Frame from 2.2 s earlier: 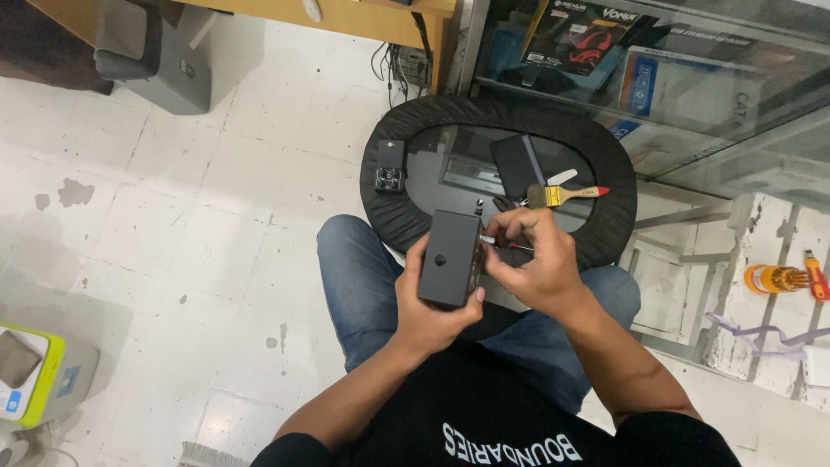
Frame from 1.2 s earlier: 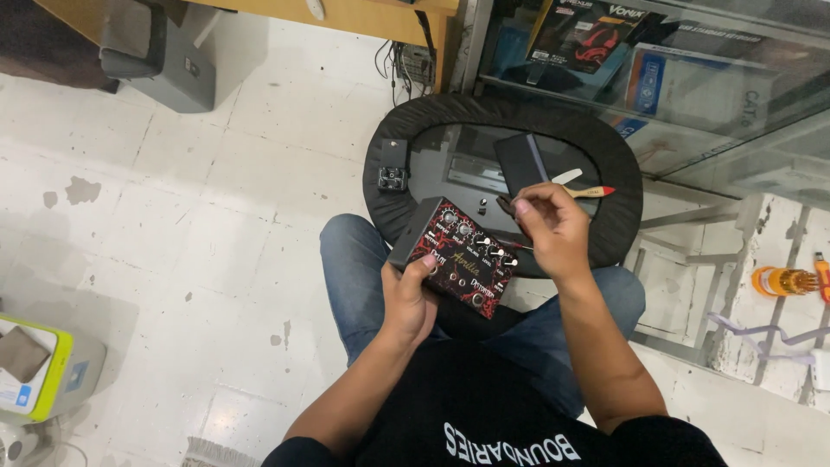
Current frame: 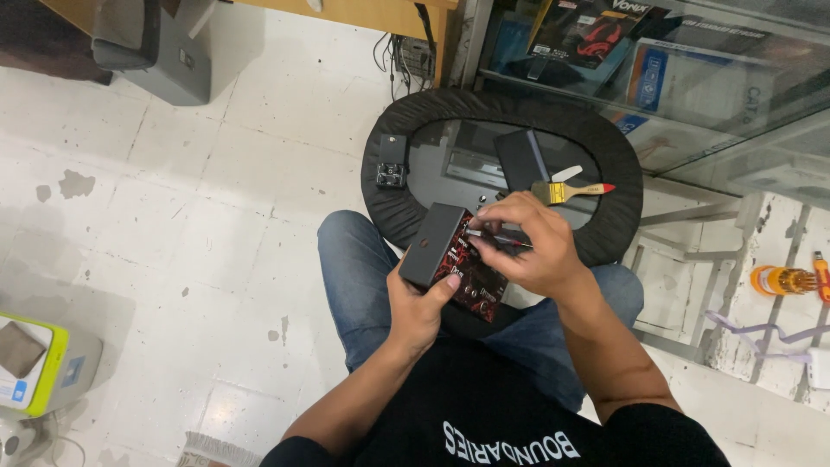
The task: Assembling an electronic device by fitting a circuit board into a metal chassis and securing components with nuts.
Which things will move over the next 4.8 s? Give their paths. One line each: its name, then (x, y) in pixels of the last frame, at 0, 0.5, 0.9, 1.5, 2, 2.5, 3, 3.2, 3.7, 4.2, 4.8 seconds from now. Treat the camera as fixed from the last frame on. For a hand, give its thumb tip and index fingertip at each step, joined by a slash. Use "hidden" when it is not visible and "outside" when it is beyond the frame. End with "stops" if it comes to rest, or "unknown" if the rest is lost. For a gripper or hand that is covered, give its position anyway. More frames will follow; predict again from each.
black and red effects pedal chassis: (454, 261) (422, 242) (383, 232) (392, 238) (395, 244) (401, 252) (427, 257) (433, 261) stops
small metal nut: hidden hidden (447, 211) hidden hidden (442, 202) (446, 228) (445, 231) (442, 233) (456, 235) (460, 242)
left hand: (462, 274)/(448, 249) (395, 237)/(398, 227) (344, 232)/(356, 215) (357, 234)/(364, 220) (368, 240)/(372, 232) (380, 248)/(379, 241) (428, 255)/(417, 244) (432, 265)/(424, 244) (438, 269)/(426, 244) (448, 274)/(434, 249) (456, 282)/(438, 260)
right hand: (473, 233)/(478, 217) (514, 163)/(515, 157) (455, 209)/(452, 203) (448, 213)/(444, 204) (447, 213)/(449, 204) (440, 210)/(444, 203) (446, 226)/(447, 215) (446, 235)/(447, 225) (445, 232)/(447, 222) (458, 237)/(462, 221) (458, 244)/(465, 233)

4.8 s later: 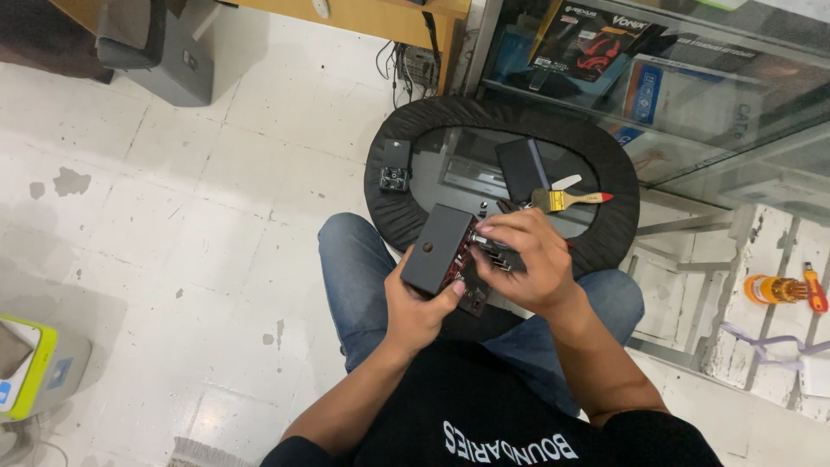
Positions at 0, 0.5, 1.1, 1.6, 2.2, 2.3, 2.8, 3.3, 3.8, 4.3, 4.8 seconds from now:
black and red effects pedal chassis: (446, 257) (452, 263) (456, 265) (456, 265) (457, 263) (457, 262) (459, 264) (459, 262) (460, 263) stops
small metal nut: (473, 239) (474, 239) (474, 239) (475, 236) (482, 241) (482, 241) (484, 242) (484, 239) (489, 242) (490, 242) (496, 240)
left hand: (465, 279)/(448, 257) (464, 278)/(450, 249) (462, 274)/(451, 248) (462, 275)/(448, 246) (471, 282)/(458, 250) (472, 282)/(460, 249) (474, 282)/(461, 246) (474, 282)/(461, 247) (479, 286)/(465, 254) (481, 286)/(465, 264) (488, 285)/(472, 256)
right hand: (469, 242)/(478, 230) (471, 238)/(479, 233) (479, 240)/(478, 245) (477, 240)/(486, 235) (480, 241)/(492, 231) (481, 243)/(491, 232) (484, 242)/(494, 232) (483, 245)/(497, 232) (484, 245)/(504, 235) (488, 244)/(505, 238) (495, 243)/(517, 233)

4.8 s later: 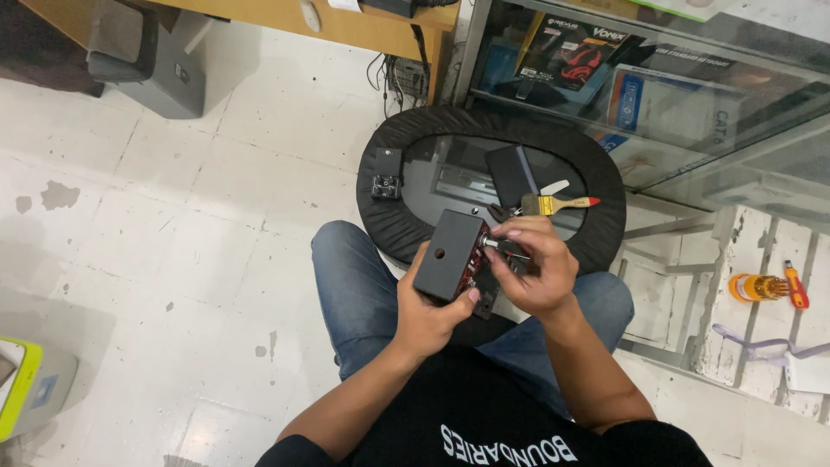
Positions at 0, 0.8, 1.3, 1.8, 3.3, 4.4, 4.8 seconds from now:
black and red effects pedal chassis: (456, 261) (458, 262) (460, 262) (459, 261) (474, 261) (475, 264) (471, 257)
small metal nut: (485, 241) (489, 245) (492, 243) (494, 243) (509, 246) stops
left hand: (479, 286)/(462, 257) (477, 287)/(463, 265) (481, 284)/(466, 263) (480, 289)/(466, 261) (501, 288)/(479, 257) (488, 283)/(480, 261) (492, 288)/(481, 263)
right hand: (485, 245)/(505, 234) (487, 251)/(507, 243) (488, 248)/(514, 238) (489, 249)/(510, 241) (514, 246)/(529, 241) (503, 246)/(531, 251) (504, 242)/(530, 250)

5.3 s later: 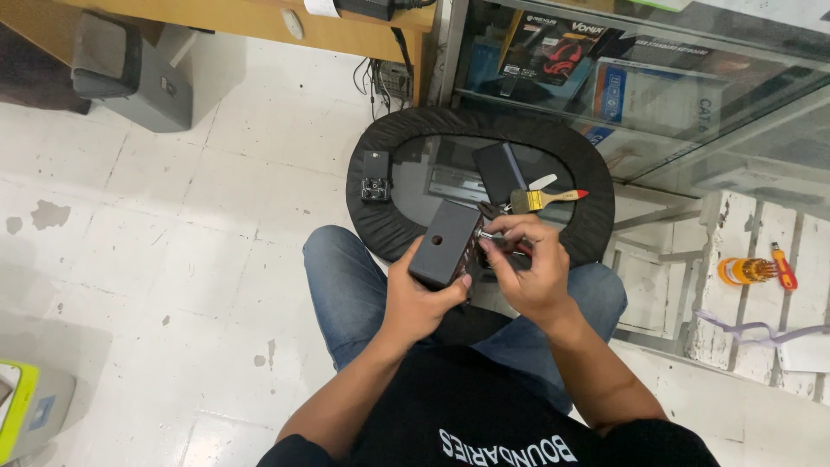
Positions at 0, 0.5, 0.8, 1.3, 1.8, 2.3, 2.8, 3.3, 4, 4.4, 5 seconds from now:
red-handled pliers: hidden hidden hidden hidden (512, 228) (508, 223) (532, 224) (555, 225) (551, 241) (553, 245) (561, 264)
left hand: (468, 277)/(455, 254) (477, 287)/(461, 258) (479, 287)/(461, 252) (479, 290)/(457, 250) (450, 264)/(437, 237) (455, 252)/(444, 229) (437, 245)/(435, 223) (452, 260)/(435, 235) (464, 271)/(442, 235) (470, 273)/(450, 241) (477, 284)/(448, 225)
right hand: (485, 237)/(509, 238) (480, 240)/(503, 246) (485, 242)/(510, 250) (488, 245)/(515, 253) (548, 198)/(557, 189) (516, 248)/(523, 228) (526, 229)/(534, 230) (571, 241)/(587, 240) (565, 265)/(590, 270) (574, 268)/(595, 275) (573, 305)/(600, 298)

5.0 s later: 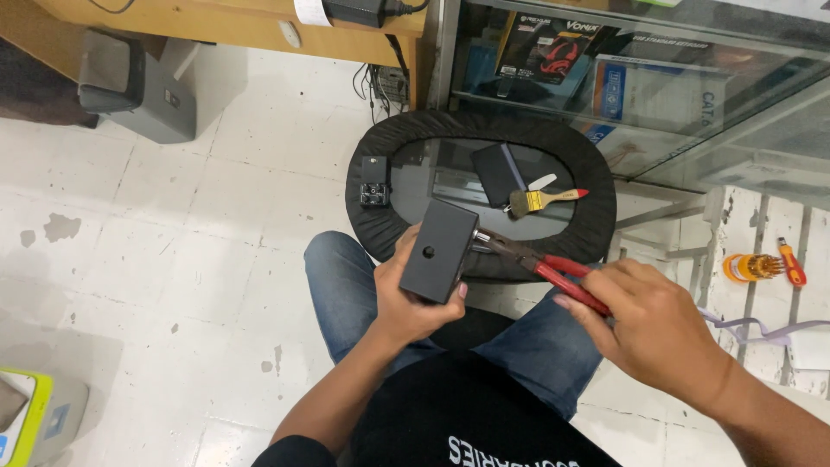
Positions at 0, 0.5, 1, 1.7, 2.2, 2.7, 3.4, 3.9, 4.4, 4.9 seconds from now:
red-handled pliers: (542, 265) (546, 247) (555, 199) (530, 207) stops
left hand: (465, 286)/(433, 228) (447, 267)/(431, 243) (428, 253)/(420, 232) (426, 248)/(419, 236) (459, 280)/(445, 257) (461, 282)/(449, 262) (462, 283)/(451, 260) (463, 282)/(451, 254) (478, 291)/(456, 261) (471, 285)/(456, 262)
right hand: (562, 305)/(590, 297) (579, 294)/(603, 280) (562, 226)/(572, 226) (530, 240)/(540, 228) (482, 253)/(502, 228) (478, 240)/(499, 235) (479, 237)/(503, 246) (486, 244)/(514, 246) (486, 242)/(518, 249) (485, 241)/(508, 252)

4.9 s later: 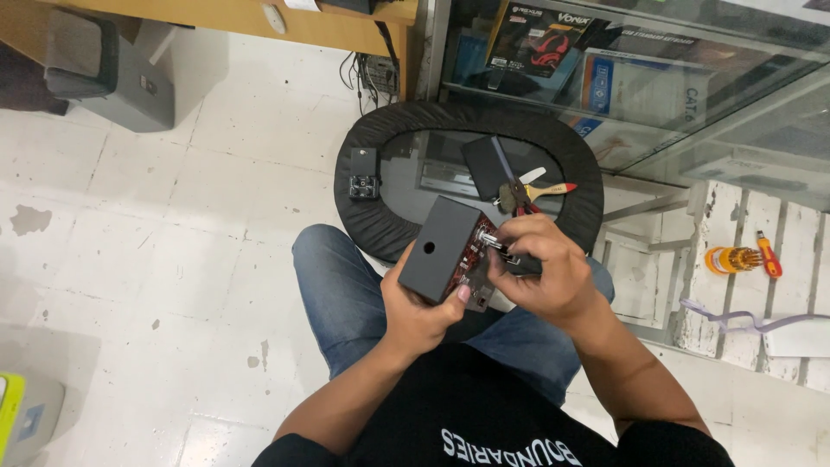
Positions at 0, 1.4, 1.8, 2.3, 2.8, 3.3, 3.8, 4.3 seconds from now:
left hand: (468, 282)/(452, 259) (475, 289)/(453, 243) (473, 287)/(455, 248) (468, 279)/(453, 251) (467, 276)/(448, 232) (463, 276)/(450, 235) (466, 281)/(456, 233) (470, 300)/(452, 231)
right hand: (482, 238)/(507, 250) (493, 243)/(520, 251) (490, 243)/(514, 248) (496, 242)/(524, 242) (492, 242)/(505, 233) (498, 245)/(499, 241) (499, 238)/(498, 235) (498, 241)/(508, 230)

